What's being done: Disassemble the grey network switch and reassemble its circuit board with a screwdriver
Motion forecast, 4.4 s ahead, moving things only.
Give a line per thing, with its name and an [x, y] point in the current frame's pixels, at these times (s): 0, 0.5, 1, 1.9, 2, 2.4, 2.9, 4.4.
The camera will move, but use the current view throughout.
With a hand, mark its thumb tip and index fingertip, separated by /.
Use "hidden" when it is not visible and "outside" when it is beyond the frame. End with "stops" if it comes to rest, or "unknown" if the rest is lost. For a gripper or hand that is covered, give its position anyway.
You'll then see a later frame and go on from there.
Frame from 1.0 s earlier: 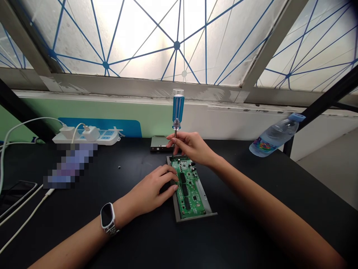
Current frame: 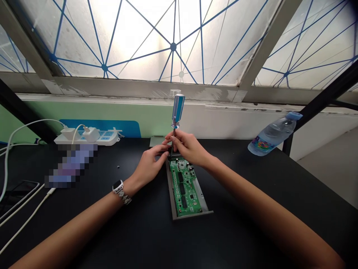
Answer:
left hand: [170, 154]/[173, 151] [172, 152]/[176, 155] [175, 151]/[175, 151] [174, 151]/[175, 158] [175, 152]/[176, 154] [174, 152]/[171, 154] [174, 153]/[174, 152] [172, 152]/[176, 152]
right hand: [170, 138]/[167, 142] [171, 139]/[164, 140] [168, 143]/[174, 143] [169, 144]/[166, 138] [167, 144]/[170, 139] [168, 144]/[165, 144] [167, 145]/[171, 144] [169, 143]/[167, 142]

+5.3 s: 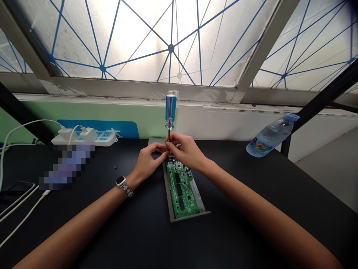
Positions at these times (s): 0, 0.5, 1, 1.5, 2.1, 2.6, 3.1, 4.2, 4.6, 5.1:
blue-handled screwdriver: [169, 126] [201, 131] [208, 152] [208, 153] [210, 153] [208, 155] [203, 156] stops
small metal screw: hidden [167, 163] [166, 171] [167, 170] [165, 169] [164, 169] [163, 169] hidden hidden hidden
left hand: [168, 152]/[167, 151] [157, 164]/[159, 162] [165, 174]/[166, 171] [164, 173]/[166, 173] [163, 172]/[166, 170] [160, 171]/[163, 172] [158, 172]/[161, 172] [116, 169]/[117, 167] [117, 167]/[118, 168] [129, 170]/[131, 173]
right hand: [167, 143]/[167, 146] [179, 146]/[187, 143] [188, 159]/[197, 156] [188, 159]/[198, 156] [187, 161]/[197, 157] [186, 161]/[195, 157] [186, 158]/[191, 159] [186, 159]/[191, 161] [185, 159]/[189, 162] [184, 161]/[188, 164]

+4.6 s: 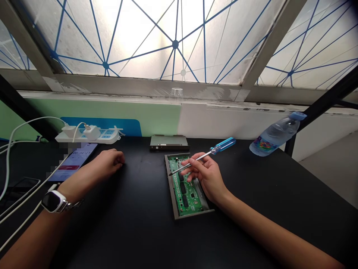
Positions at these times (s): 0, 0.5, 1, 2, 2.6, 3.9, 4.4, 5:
blue-handled screwdriver: [209, 153] [207, 153] [217, 146] [239, 133] [190, 116] [191, 123] stops
left hand: [121, 165]/[122, 165] [133, 168]/[135, 170] [152, 175]/[159, 169] [195, 160]/[191, 165] [172, 153]/[176, 155] [171, 154]/[176, 155] [182, 149]/[185, 151] [183, 149]/[187, 148]
right hand: [190, 157]/[194, 160] [188, 159]/[192, 162] [197, 150]/[201, 152] [216, 135]/[220, 138] [179, 132]/[181, 135] [180, 140]/[179, 140] [180, 140]/[178, 137] [182, 127]/[194, 133]

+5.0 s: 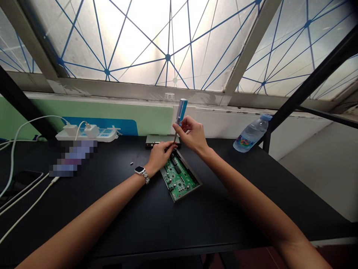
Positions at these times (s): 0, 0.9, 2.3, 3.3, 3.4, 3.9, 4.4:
right hand: [173, 125]/[183, 130] [174, 124]/[176, 127] [171, 128]/[177, 127] [172, 134]/[174, 134] [172, 133]/[173, 133] [173, 134]/[172, 131] [172, 137]/[177, 139]

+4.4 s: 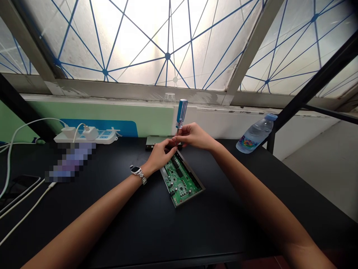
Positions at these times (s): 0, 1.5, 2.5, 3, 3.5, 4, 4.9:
blue-handled screwdriver: [180, 123] [178, 123] [180, 122] [178, 122] [177, 122] [182, 123] [202, 150]
left hand: [178, 147]/[178, 146] [177, 147]/[180, 149] [177, 146]/[178, 151] [176, 148]/[177, 149] [177, 147]/[179, 148] [171, 147]/[172, 147] [163, 170]/[163, 169]
right hand: [172, 139]/[178, 141] [176, 142]/[173, 141] [173, 141]/[171, 140] [174, 141]/[175, 140] [174, 141]/[174, 139] [177, 139]/[176, 141] [186, 157]/[192, 155]

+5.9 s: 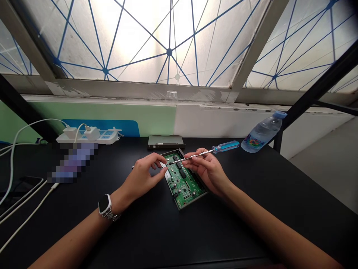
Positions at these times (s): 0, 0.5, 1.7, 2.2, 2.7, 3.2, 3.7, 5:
blue-handled screwdriver: [210, 152] [206, 152] [209, 149] [209, 148] [190, 114] [177, 122] stops
small metal screw: [167, 164] [168, 166] hidden hidden hidden [135, 168] stops
left hand: [166, 167]/[167, 164] [164, 167]/[166, 168] [133, 166]/[133, 168] [139, 162]/[141, 161] [168, 154]/[174, 154] [172, 152]/[174, 151] [172, 151]/[174, 151] [176, 149]/[179, 149]
right hand: [192, 157]/[198, 154] [191, 156]/[191, 152] [195, 151]/[196, 156] [194, 151]/[195, 156] [173, 128]/[178, 132] [169, 137]/[172, 140] [170, 137]/[173, 140] [169, 139]/[170, 137]

